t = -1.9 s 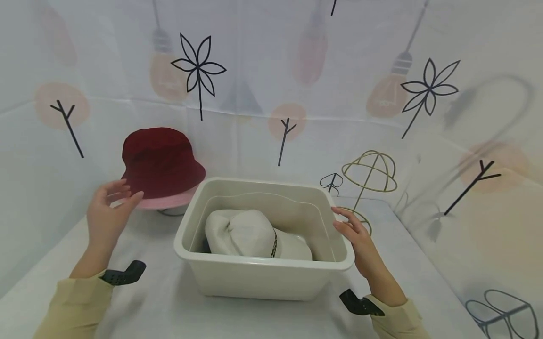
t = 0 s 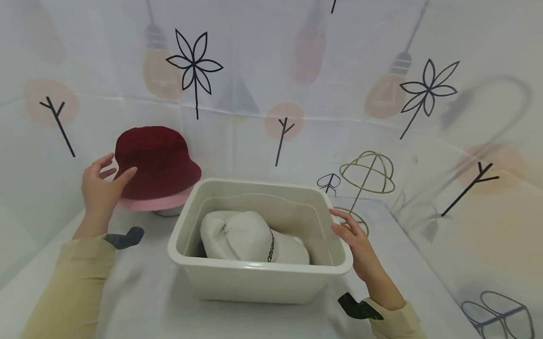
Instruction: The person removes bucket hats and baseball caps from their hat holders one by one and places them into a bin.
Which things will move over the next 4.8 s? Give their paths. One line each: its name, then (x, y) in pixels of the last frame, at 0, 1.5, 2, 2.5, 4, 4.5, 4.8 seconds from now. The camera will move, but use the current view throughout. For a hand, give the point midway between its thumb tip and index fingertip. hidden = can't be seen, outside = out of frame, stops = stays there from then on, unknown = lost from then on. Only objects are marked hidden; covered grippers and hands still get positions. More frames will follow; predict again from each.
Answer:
dark red bucket hat: (155, 164) (158, 163) (159, 162) (159, 162) (158, 139) (157, 135) (151, 122)
left hand: (127, 160) (140, 150) (142, 147) (142, 147) (136, 111) (128, 107) (121, 96)

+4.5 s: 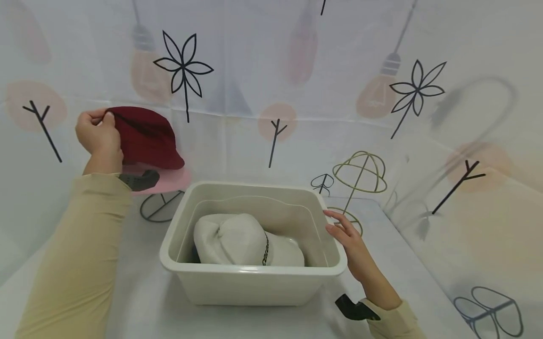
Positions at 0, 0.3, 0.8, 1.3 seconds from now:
dark red bucket hat: (146, 139) (140, 126) (138, 125) (146, 111)
left hand: (114, 111) (107, 100) (105, 94) (106, 78)

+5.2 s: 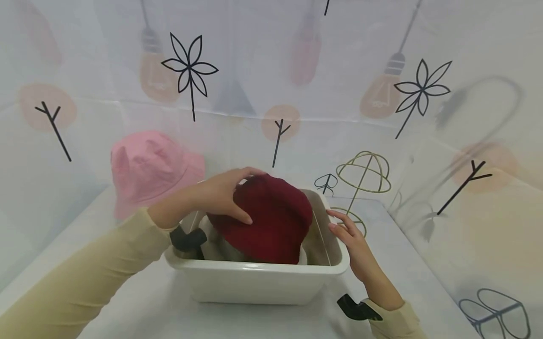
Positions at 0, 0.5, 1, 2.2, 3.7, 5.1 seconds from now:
dark red bucket hat: (268, 218) (276, 226) (276, 231) (266, 231) stops
left hand: (266, 198) (268, 218) (273, 230) (253, 203) (155, 176) (122, 167)

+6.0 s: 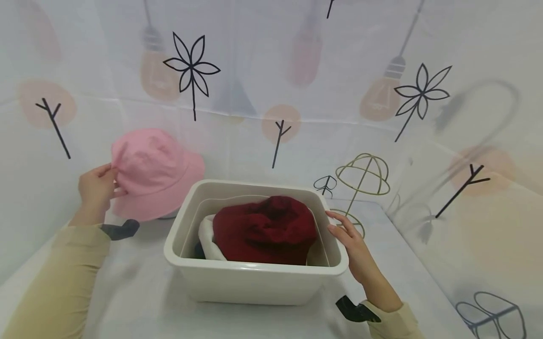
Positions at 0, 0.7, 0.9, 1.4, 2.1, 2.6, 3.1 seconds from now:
pink bucket hat: (154, 174) (149, 157) (148, 150) (163, 125) (171, 116) (195, 120) (219, 146)
left hand: (119, 167) (120, 140) (125, 128) (136, 99) (136, 83) (155, 84) (183, 102)

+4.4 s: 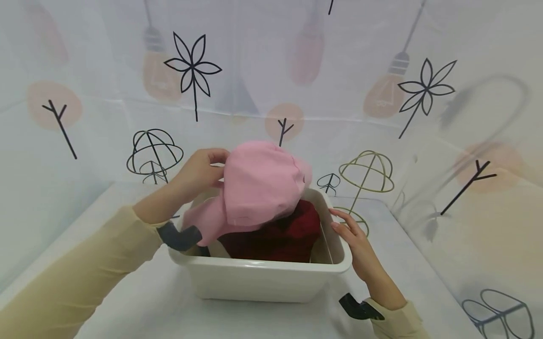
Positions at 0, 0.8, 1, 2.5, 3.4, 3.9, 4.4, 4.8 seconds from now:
pink bucket hat: (256, 189) (274, 223) (272, 223) (269, 229) (266, 228) (269, 233) (271, 239) (270, 237)
left hand: (242, 168) (276, 209) (271, 214) (248, 245) (257, 227) unknown

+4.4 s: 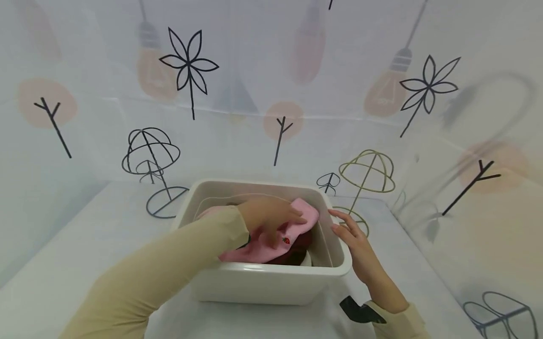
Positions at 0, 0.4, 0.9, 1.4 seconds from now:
pink bucket hat: (270, 239) (268, 238) (266, 234) (260, 229)
left hand: (302, 236) (299, 238) (293, 223) unknown

